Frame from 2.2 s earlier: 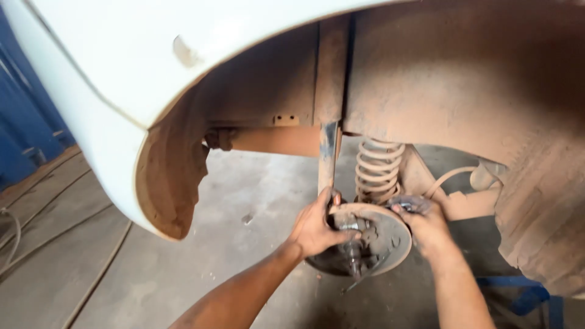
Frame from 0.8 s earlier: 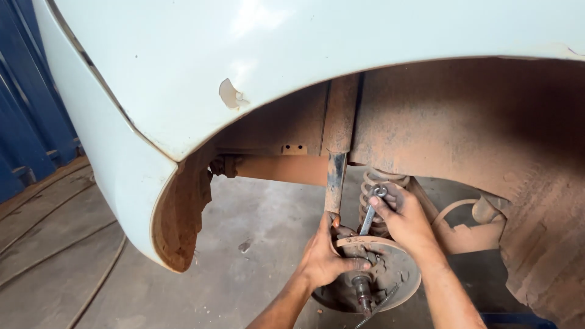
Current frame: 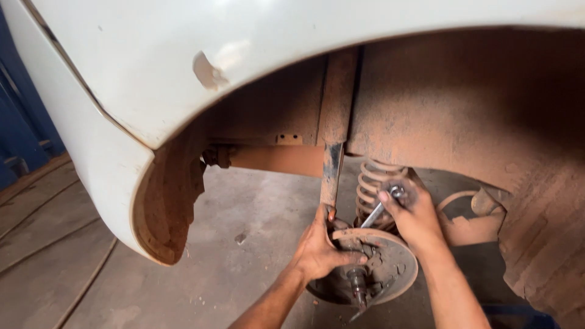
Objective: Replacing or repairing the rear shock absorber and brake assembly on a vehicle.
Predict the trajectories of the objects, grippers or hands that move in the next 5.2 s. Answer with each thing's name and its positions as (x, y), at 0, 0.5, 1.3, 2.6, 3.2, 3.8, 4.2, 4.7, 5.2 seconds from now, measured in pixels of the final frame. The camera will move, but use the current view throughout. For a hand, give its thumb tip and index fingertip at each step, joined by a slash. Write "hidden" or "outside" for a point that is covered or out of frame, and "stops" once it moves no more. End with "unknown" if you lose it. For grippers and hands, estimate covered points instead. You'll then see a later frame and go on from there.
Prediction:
silver combination wrench: (376, 213) (370, 211) (361, 207) (398, 228) (374, 211) (389, 230) (393, 227) (374, 213) (393, 222)
left hand: (363, 262)/(335, 212) (363, 260)/(337, 224) (363, 262)/(340, 218) (365, 259)/(340, 223) (363, 260)/(335, 222) (365, 260)/(339, 223) (363, 262)/(339, 225) (364, 262)/(337, 223) (363, 257)/(338, 218)
right hand: (380, 195)/(381, 188) (405, 227)/(410, 218) (362, 190)/(366, 173) (398, 231)/(398, 226) (376, 200)/(379, 185) (396, 238)/(391, 226) (396, 231)/(393, 226) (372, 198)/(374, 191) (396, 230)/(392, 221)

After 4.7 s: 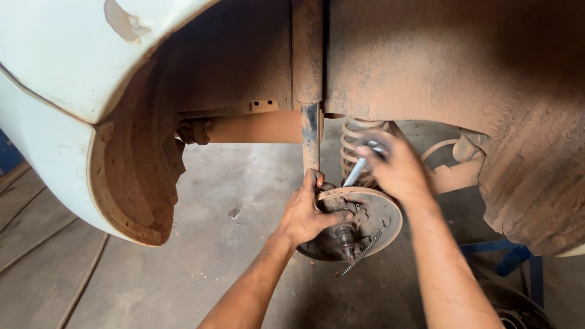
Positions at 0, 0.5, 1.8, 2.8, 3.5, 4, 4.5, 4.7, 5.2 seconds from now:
silver combination wrench: (357, 170) (379, 179) (346, 170) (339, 161) (345, 166) (347, 167) (350, 167) (350, 167) (378, 183)
right hand: (354, 155)/(356, 148) (383, 186)/(378, 179) (341, 157)/(345, 144) (327, 134)/(332, 122) (344, 136)/(336, 139) (388, 207)/(381, 192) (351, 146)/(357, 120) (347, 145)/(346, 135) (384, 187)/(380, 180)

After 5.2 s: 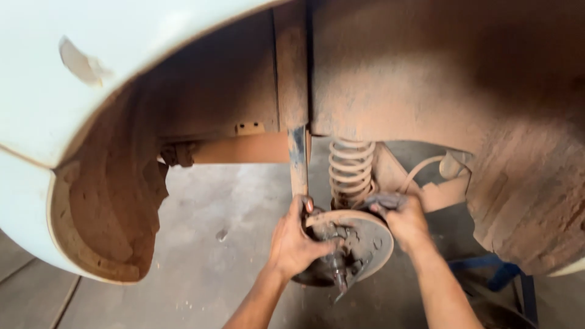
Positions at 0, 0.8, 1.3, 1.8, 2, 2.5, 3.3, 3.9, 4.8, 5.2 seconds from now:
silver combination wrench: (367, 203) (361, 204) (348, 193) (320, 188) (318, 190) (348, 196) (365, 207) (355, 202) (358, 195) (351, 195)
right hand: (374, 206)/(370, 199) (370, 205)/(372, 192) (357, 183)/(363, 162) (314, 175)/(314, 148) (306, 180)/(305, 151) (367, 199)/(369, 187) (372, 206)/(375, 192) (366, 196)/(372, 182) (366, 207)/(363, 193) (361, 188)/(365, 174)

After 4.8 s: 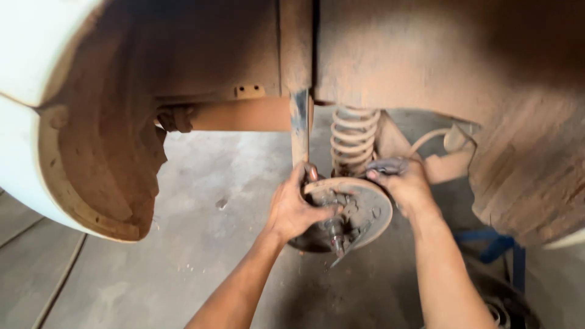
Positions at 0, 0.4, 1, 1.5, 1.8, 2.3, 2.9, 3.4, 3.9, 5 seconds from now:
silver combination wrench: (362, 173) (356, 172) (354, 171) (352, 175) (344, 164) (325, 156) (305, 148) (292, 150) (295, 149) (300, 152)
left hand: (338, 212)/(311, 181) (337, 214)/(310, 180) (335, 213)/(308, 175) (335, 212)/(308, 179) (334, 212)/(307, 178) (336, 213)/(309, 180) (296, 166)/(301, 182) (283, 167)/(291, 179) (286, 164)/(294, 177) (291, 165)/(299, 179)
right hand: (370, 184)/(367, 171) (367, 164)/(372, 150) (366, 167)/(372, 150) (372, 168)/(375, 164) (346, 142)/(363, 122) (371, 186)/(376, 176) (322, 148)/(327, 127) (337, 184)/(336, 182) (335, 181)/(336, 180) (339, 182)/(331, 176)

